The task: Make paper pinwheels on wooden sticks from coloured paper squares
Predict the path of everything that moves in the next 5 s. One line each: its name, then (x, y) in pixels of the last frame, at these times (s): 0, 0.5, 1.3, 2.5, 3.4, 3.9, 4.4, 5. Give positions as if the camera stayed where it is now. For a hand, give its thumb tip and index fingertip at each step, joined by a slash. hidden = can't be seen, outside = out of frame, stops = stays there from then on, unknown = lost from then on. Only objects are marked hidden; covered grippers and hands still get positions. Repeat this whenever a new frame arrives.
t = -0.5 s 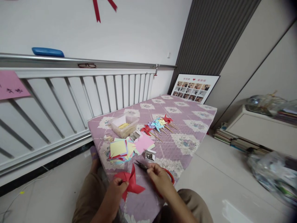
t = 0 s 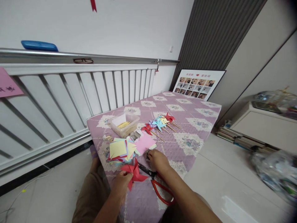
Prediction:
red paper pinwheel: (134, 173) (133, 172) (133, 173) (132, 195) (128, 192) (128, 192) (124, 190) (120, 188)
left hand: (135, 173)/(132, 174) (134, 172)/(132, 172) (133, 172)/(131, 172) (134, 204)/(135, 210) (133, 197)/(134, 199) (131, 197)/(131, 201) unknown
right hand: (150, 155)/(149, 159) (148, 157)/(147, 158) (149, 153)/(149, 156) (138, 205)/(138, 213) (137, 199)/(132, 199) (137, 197)/(134, 201) (141, 190)/(137, 194) (140, 190)/(138, 192)

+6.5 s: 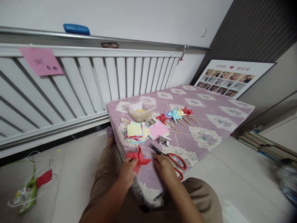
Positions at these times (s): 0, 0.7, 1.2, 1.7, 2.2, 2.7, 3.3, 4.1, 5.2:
red paper pinwheel: (139, 159) (139, 159) (141, 160) (146, 160) (150, 162) (150, 163) (152, 165) (156, 170) (157, 171)
left hand: (140, 158)/(137, 159) (141, 158)/(137, 160) (142, 159)/(139, 161) (145, 163)/(143, 167) (150, 168)/(150, 172) (150, 169)/(152, 173) (149, 170)/(147, 174) (149, 171)/(150, 174) (149, 173)/(150, 172)
right hand: (157, 160)/(154, 161) (156, 158)/(154, 162) (156, 160)/(153, 162) (156, 163)/(155, 167) (154, 170)/(152, 174) (154, 170)/(153, 174) (153, 169)/(159, 167) (155, 171)/(152, 169) (157, 173)/(153, 171)

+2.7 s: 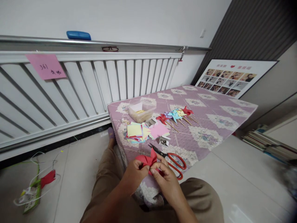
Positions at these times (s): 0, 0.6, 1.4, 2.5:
red paper pinwheel: (148, 161) (150, 163) (154, 168) (155, 169)
right hand: (152, 168)/(151, 172) (151, 167)/(157, 165) (152, 168)/(150, 166) (155, 170)/(151, 169)

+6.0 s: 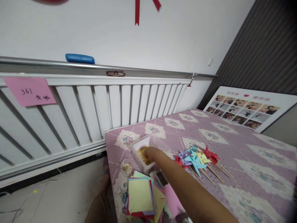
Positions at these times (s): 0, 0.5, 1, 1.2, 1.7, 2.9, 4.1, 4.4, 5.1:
bunch of wooden sticks: hidden hidden (146, 143) (153, 152) outside outside stops

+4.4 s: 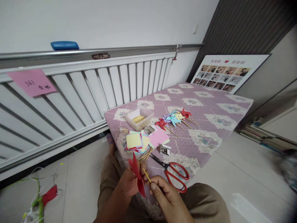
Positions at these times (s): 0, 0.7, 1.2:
left hand: (137, 171)/(139, 174) (143, 168)/(142, 173) (143, 170)/(141, 174)

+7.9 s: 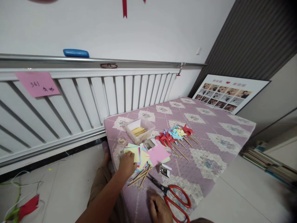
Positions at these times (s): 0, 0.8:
left hand: (135, 163)/(134, 157) (125, 149)/(129, 146)

